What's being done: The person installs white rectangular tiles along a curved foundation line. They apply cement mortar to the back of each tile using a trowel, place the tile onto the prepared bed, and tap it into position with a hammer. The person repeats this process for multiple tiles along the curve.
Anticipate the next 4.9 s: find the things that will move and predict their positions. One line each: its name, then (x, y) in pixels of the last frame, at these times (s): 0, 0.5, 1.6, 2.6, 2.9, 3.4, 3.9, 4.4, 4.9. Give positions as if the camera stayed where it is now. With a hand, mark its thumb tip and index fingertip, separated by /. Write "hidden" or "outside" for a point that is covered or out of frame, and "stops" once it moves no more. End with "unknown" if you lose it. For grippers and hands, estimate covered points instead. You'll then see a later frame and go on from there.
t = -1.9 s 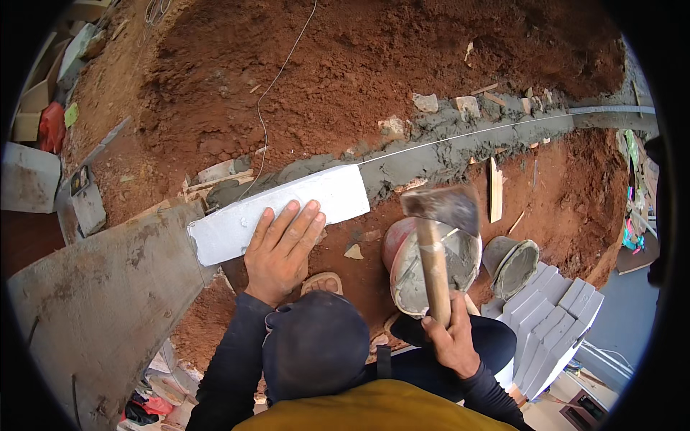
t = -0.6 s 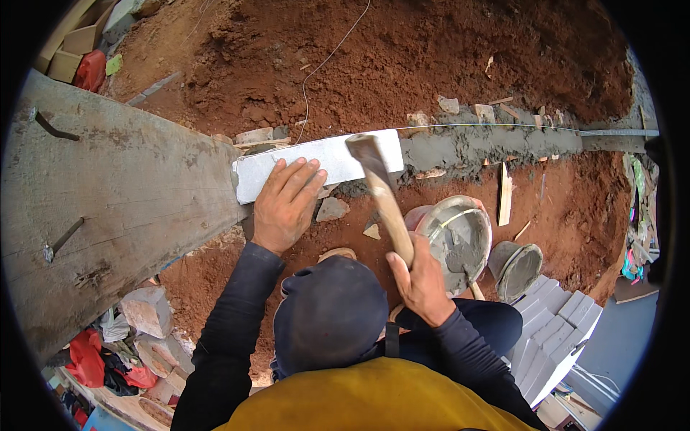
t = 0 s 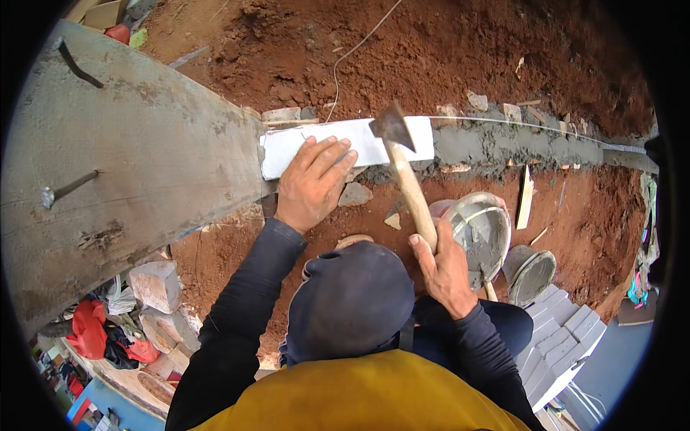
wooden-handled hatchet hammer: (408, 180) (392, 184) (568, 264) (477, 284) stops
long white rectangular block: hidden hidden (493, 396) (493, 396) (493, 396) (493, 396) (489, 399) (464, 401) (478, 407)
left hand: (341, 170)/(353, 153) (340, 168)/(350, 153) (366, 245)/(374, 197) (436, 372)/(426, 359) (426, 378)/(417, 366) (427, 373)/(422, 347) (467, 381)/(473, 358) (478, 375)/(483, 355) (487, 363)/(486, 342)
right hand: (410, 242)/(424, 225) (406, 244)/(423, 229) (554, 307)/(554, 305) (465, 279)/(456, 284) (481, 299)/(485, 290) (464, 420)/(454, 420) (490, 365)/(496, 366) (456, 404)/(440, 402) (466, 417)/(454, 413)

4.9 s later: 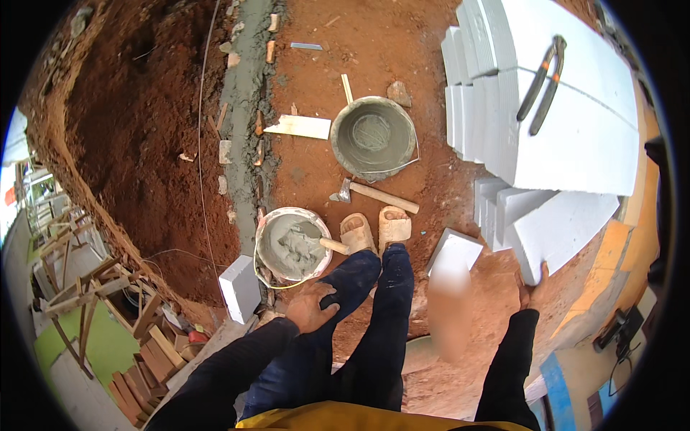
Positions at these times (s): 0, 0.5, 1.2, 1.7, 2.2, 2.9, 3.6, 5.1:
wooden-handled trowel: (318, 241) (318, 241) (318, 241) (318, 241) (318, 241) (318, 241) (318, 241) (323, 160)
pink mortar bucket with yellow handle: (293, 245) (293, 245) (293, 245) (293, 245) (293, 245) (291, 243) (276, 168) (277, 166)
long white rectangular block: (561, 228) (589, 309) (278, 361) (239, 425) (248, 421) (260, 358) (251, 315) (283, 312)
left hand: (336, 308)/(333, 291) (281, 321)/(275, 307) (238, 321)/(194, 278) outside/(186, 403) outside (275, 405)/(252, 400) (271, 375)/(246, 371) (291, 376)/(267, 379)
right hand: (546, 264)/(541, 261) (608, 360)/(616, 339) unknown

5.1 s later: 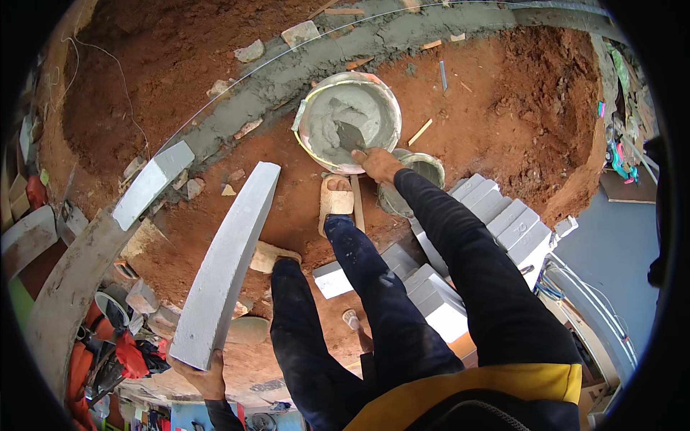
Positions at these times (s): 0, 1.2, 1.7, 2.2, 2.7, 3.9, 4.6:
wooden-handled trowel: (357, 147) (284, 236) (305, 171) (314, 191) (368, 145) (292, 197) (358, 132)
long white rectangular block: (223, 265) (224, 281) (226, 290) (239, 288) (239, 281) (237, 288) (231, 279)
left hand: (216, 354)/(167, 344) (229, 359)/(180, 357) (235, 355)/(193, 347) (251, 363)/(215, 356) (245, 368)/(208, 359) (253, 362)/(210, 354) (237, 358)/(193, 352)
right hand: (353, 156)/(366, 170) (280, 255)/(286, 253) (299, 201)/(312, 201) (315, 224)/(326, 236) (374, 160)/(386, 157) (304, 225)/(319, 223) (357, 147)/(371, 153)

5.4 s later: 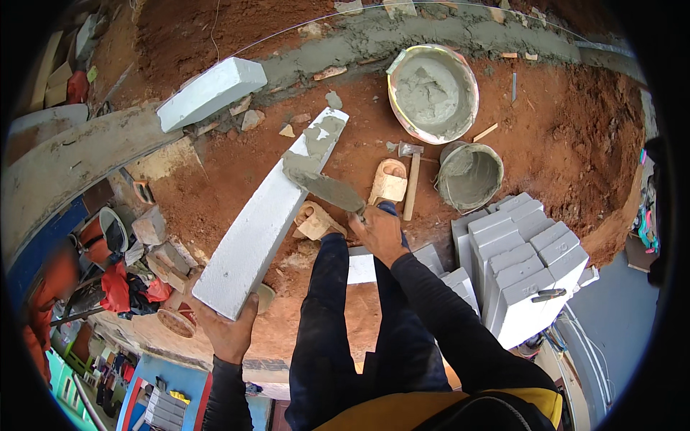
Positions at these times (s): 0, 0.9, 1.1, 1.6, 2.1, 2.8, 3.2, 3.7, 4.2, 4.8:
wooden-handled trowel: (341, 197) (325, 245) (336, 235) (395, 199) (371, 114) (362, 120) (364, 106) (347, 123) (376, 136) (362, 145)
long white rectangular block: (270, 211) (250, 221) (243, 216) (259, 215) (282, 228) (282, 229) (283, 231) (283, 232) (275, 227) (272, 227)
left hand: (249, 300)/(202, 276) (250, 282)/(204, 260) (243, 272)/(198, 250) (243, 295)/(202, 269) (242, 324)/(206, 306) (245, 324)/(208, 307) (246, 328)/(208, 310) (245, 328)/(209, 307) (236, 321)/(200, 302) (238, 319)/(201, 297)
right hand: (351, 217)/(363, 218) (332, 276)/(351, 275) (336, 277)/(350, 282) (395, 232)/(410, 238) (372, 124)/(384, 134) (369, 130)/(382, 147) (368, 117)/(383, 123) (356, 133)/(367, 146) (382, 160)/(394, 165) (370, 166)/(385, 173)

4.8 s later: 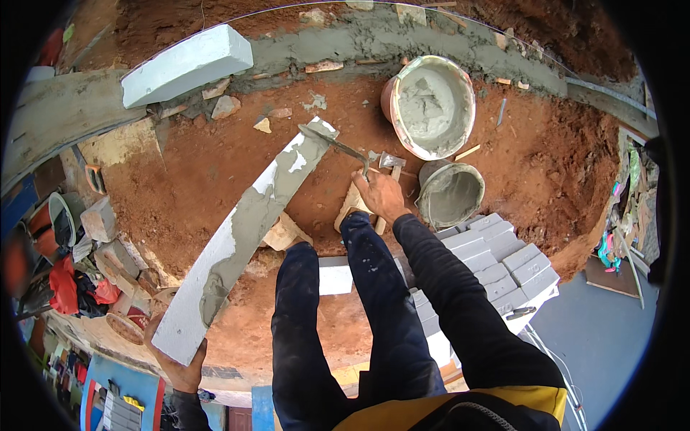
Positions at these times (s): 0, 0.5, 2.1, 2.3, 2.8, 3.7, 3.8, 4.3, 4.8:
wooden-handled trowel: (347, 151) (322, 209) (436, 139) (443, 151) (313, 236) (343, 264) (312, 207) (451, 172) (431, 133)
long white rectangular block: (239, 237) (236, 236) (248, 213) (248, 207) (253, 222) (233, 234) (237, 232) (250, 216) (250, 212)
left hand: (201, 345)/(157, 318) (201, 339)/(158, 312) (208, 339)/(142, 299) (202, 330)/(143, 293) (229, 317)/(170, 267) (237, 302)/(173, 252) (243, 296)/(172, 243) (224, 323)/(159, 273) (212, 339)/(158, 302)
right hand: (354, 176)/(367, 184) (341, 240)/(351, 238) (431, 147)/(439, 168) (443, 164)/(446, 186) (316, 273)/(332, 267) (340, 326)/(359, 322) (318, 288)/(336, 293) (440, 201)/(443, 213) (424, 137)/(428, 163)

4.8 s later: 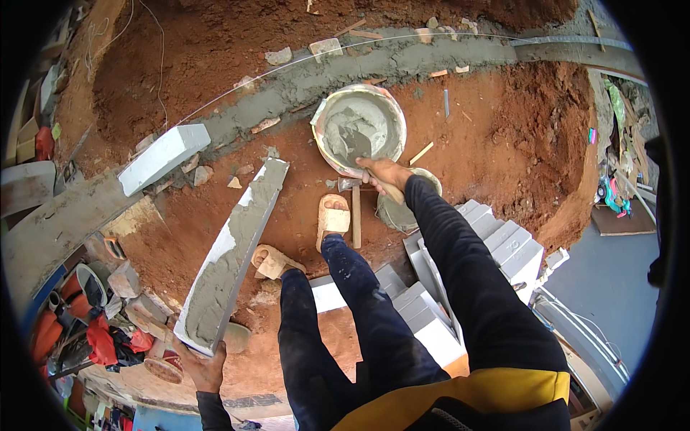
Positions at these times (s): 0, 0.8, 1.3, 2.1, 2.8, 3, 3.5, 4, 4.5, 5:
wooden-handled trowel: (362, 155) (223, 162) (215, 175) (204, 162) (206, 172) (209, 155) (207, 184) (359, 145) (375, 150) (375, 150)
long white rectangular block: (230, 255) (235, 273) (234, 273) (232, 275) (231, 271) (231, 271) (228, 271) (231, 258) (206, 273) (229, 345)
left hand: (218, 348)/(178, 326) (228, 355)/(199, 337) (223, 354)/(196, 335) (216, 355)/(188, 336) (214, 354)/(185, 335) (214, 355)/(183, 334) (213, 351)/(184, 330) (224, 340)/(188, 309) (202, 361)/(153, 324) outside
right hand: (357, 160)/(367, 181) (220, 166)/(226, 190) (204, 188)/(210, 205) (190, 173)/(197, 181) (195, 192)/(202, 205) (199, 167)/(200, 179) (198, 201)/(202, 214) (376, 150)/(380, 161) (302, 272)/(311, 279) (330, 256)/(307, 247)

